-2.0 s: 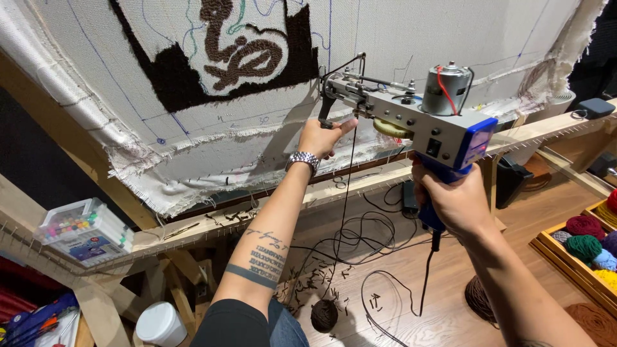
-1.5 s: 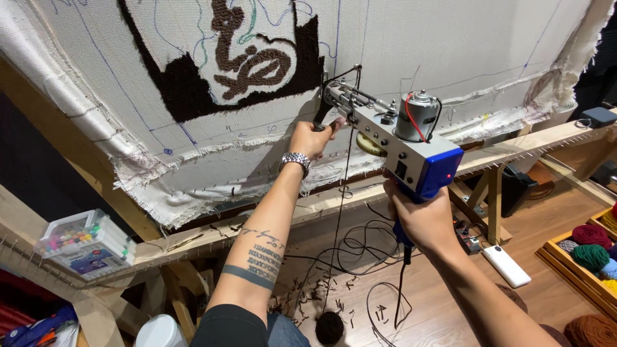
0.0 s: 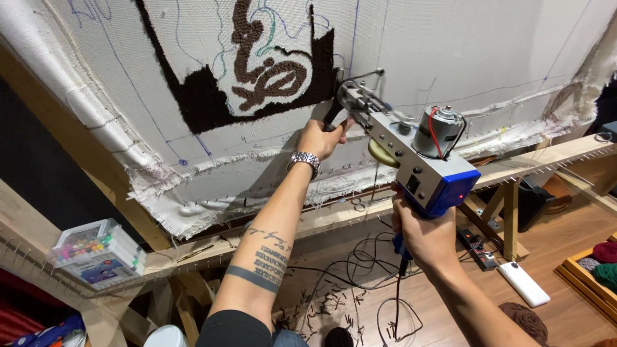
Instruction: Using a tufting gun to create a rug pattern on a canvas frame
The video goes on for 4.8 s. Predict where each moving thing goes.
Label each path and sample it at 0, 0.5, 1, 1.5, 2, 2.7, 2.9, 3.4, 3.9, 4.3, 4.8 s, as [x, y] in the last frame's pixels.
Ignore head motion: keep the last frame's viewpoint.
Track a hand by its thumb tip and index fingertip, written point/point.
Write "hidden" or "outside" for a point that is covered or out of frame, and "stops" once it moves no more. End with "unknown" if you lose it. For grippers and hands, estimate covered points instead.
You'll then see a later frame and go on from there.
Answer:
silver and blue tufting gun: [410, 156] [406, 149] [438, 153] [486, 164] [488, 176] [476, 175] [464, 170] [458, 170] [454, 169] [442, 167] [415, 156]
dark brown yarn strand: [372, 188] [372, 188] [374, 177] [401, 187] [409, 194] [415, 207] [406, 205] [396, 206] [400, 207] [392, 205] [369, 193]
left hand: [348, 127]/[344, 143] [349, 115]/[341, 132] [372, 129]/[367, 126] [405, 148]/[409, 148] [411, 156]/[410, 158] [405, 168]/[406, 164] [399, 165]/[400, 162] [397, 166]/[398, 165] [399, 161]/[398, 162] [393, 157]/[390, 153] [364, 146]/[359, 146]
right hand: [395, 204]/[394, 213] [388, 199]/[385, 217] [419, 204]/[421, 204] [473, 219]/[469, 196] [476, 228]/[477, 211] [475, 226]/[474, 222] [466, 221]/[460, 210] [459, 219]/[458, 206] [454, 218]/[455, 210] [446, 217]/[448, 230] [417, 203]/[416, 214]

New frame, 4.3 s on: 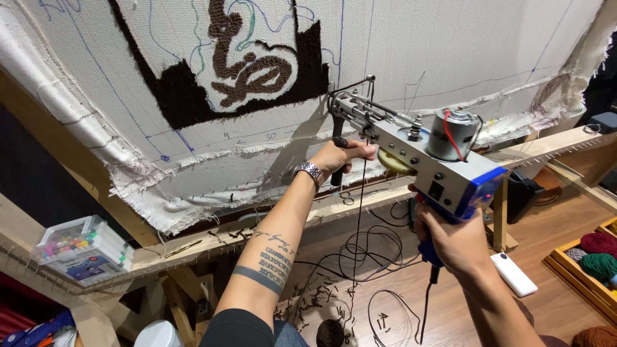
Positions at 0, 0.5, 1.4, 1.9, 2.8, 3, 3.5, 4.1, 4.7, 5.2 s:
silver and blue tufting gun: [421, 159] [397, 149] [400, 152] [389, 144] [391, 132] [410, 135] [468, 152] [492, 152] [489, 152] [460, 149]
dark brown yarn strand: [362, 198] [347, 186] [321, 166] [321, 166] [321, 166] [333, 155] [379, 168] [417, 173] stops
left hand: [376, 150]/[374, 146] [350, 139]/[345, 139] [348, 127]/[341, 144] [332, 119]/[326, 138] [339, 106]/[327, 124] [353, 115]/[347, 122] [388, 137]/[394, 139] [367, 103]/[349, 88] [355, 127]/[352, 126] [392, 144]/[389, 143]
right hand: [422, 209]/[423, 222] [395, 196]/[393, 207] [386, 205]/[383, 205] [371, 195]/[367, 210] [378, 185]/[373, 188] [391, 188]/[386, 188] [457, 202]/[452, 181] [480, 201]/[469, 183] [480, 197]/[464, 174] [462, 197]/[455, 180]

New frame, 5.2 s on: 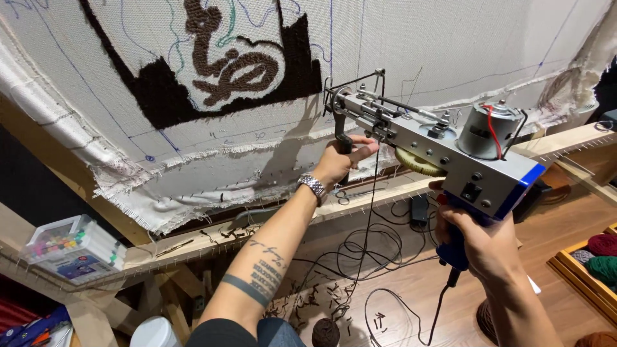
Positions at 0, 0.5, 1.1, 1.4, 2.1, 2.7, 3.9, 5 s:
silver and blue tufting gun: [446, 154] [439, 154] [429, 155] [404, 154] [386, 152] [384, 145] [376, 140] [435, 170]
dark brown yarn strand: [373, 193] [355, 201] [355, 199] [347, 196] [319, 170] stops
left hand: [375, 148]/[374, 146] [372, 160]/[367, 166] [375, 156]/[370, 152] [367, 144]/[359, 138] [347, 133]/[339, 135] [343, 126]/[333, 129] [329, 105]/[302, 127] [361, 155]/[368, 155]
right hand: [445, 208]/[439, 188] [435, 208]/[432, 189] [426, 204]/[426, 195] [405, 205]/[405, 208] [383, 210]/[385, 207] [373, 203]/[389, 182] [360, 194]/[364, 183] [425, 220]/[424, 202]

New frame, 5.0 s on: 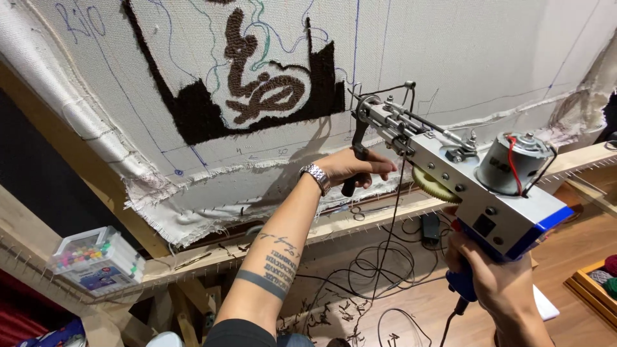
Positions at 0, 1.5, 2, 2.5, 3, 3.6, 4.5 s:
silver and blue tufting gun: [463, 185] [474, 194] [475, 190] [466, 182] [456, 175] [441, 171] [403, 169]
dark brown yarn strand: [395, 207] [391, 218] [389, 220] [382, 217] [381, 212] [379, 208] [338, 176]
left hand: [388, 170]/[393, 171] [395, 177]/[399, 181] [400, 182]/[403, 186] [396, 187]/[392, 186] [394, 180]/[385, 183] [392, 169]/[383, 174] [338, 141]/[326, 159]
right hand: [456, 233]/[454, 216] [470, 246]/[461, 230] [471, 245]/[462, 225] [464, 235]/[458, 220] [453, 227]/[463, 227] [438, 220]/[439, 219] [401, 218]/[400, 214]

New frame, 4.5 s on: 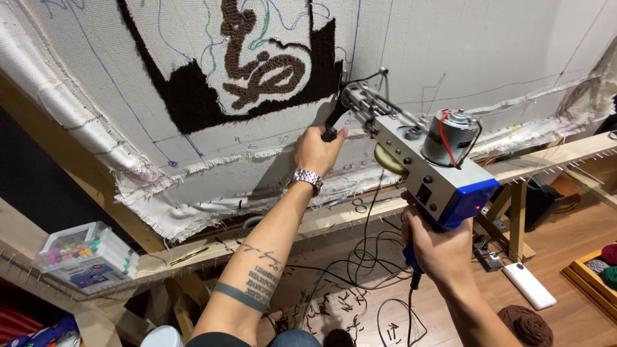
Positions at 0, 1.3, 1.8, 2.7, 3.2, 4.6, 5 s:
silver and blue tufting gun: [417, 162] [412, 158] [415, 149] [489, 207] [475, 196] [466, 181] [460, 173]
dark brown yarn strand: [374, 198] [374, 198] [374, 198] [395, 223] [378, 215] [396, 207] [395, 203]
left hand: [344, 131]/[331, 151] [331, 110]/[321, 130] [332, 102]/[322, 121] [409, 195]/[412, 199] [388, 198]/[383, 195] [399, 180]/[398, 173] [397, 173]/[393, 170]
right hand: [416, 216]/[415, 211] [393, 207]/[398, 192] [393, 204]/[397, 202] [485, 257]/[477, 235] [474, 243]/[471, 232] [463, 230]/[461, 216] [457, 228]/[462, 210]

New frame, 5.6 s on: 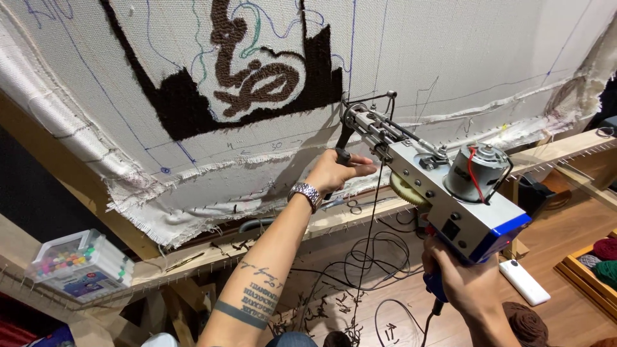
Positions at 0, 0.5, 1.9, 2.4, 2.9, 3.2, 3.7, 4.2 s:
silver and blue tufting gun: [439, 191] [443, 191] [411, 169] [412, 162] [407, 167] [405, 162] [406, 157] [416, 157]
left hand: [374, 168]/[369, 166] [377, 169]/[373, 165] [356, 140]/[343, 151] [352, 132]/[320, 135] [346, 129]/[332, 148] [344, 126]/[325, 137] [342, 120]/[313, 120] [350, 115]/[328, 135]
right hand: [431, 246]/[429, 240] [435, 243]/[432, 229] [405, 225]/[413, 203] [405, 219]/[424, 199] [394, 224]/[398, 207] [392, 218]/[398, 202] [390, 209]/[391, 193] [397, 215]/[403, 199]

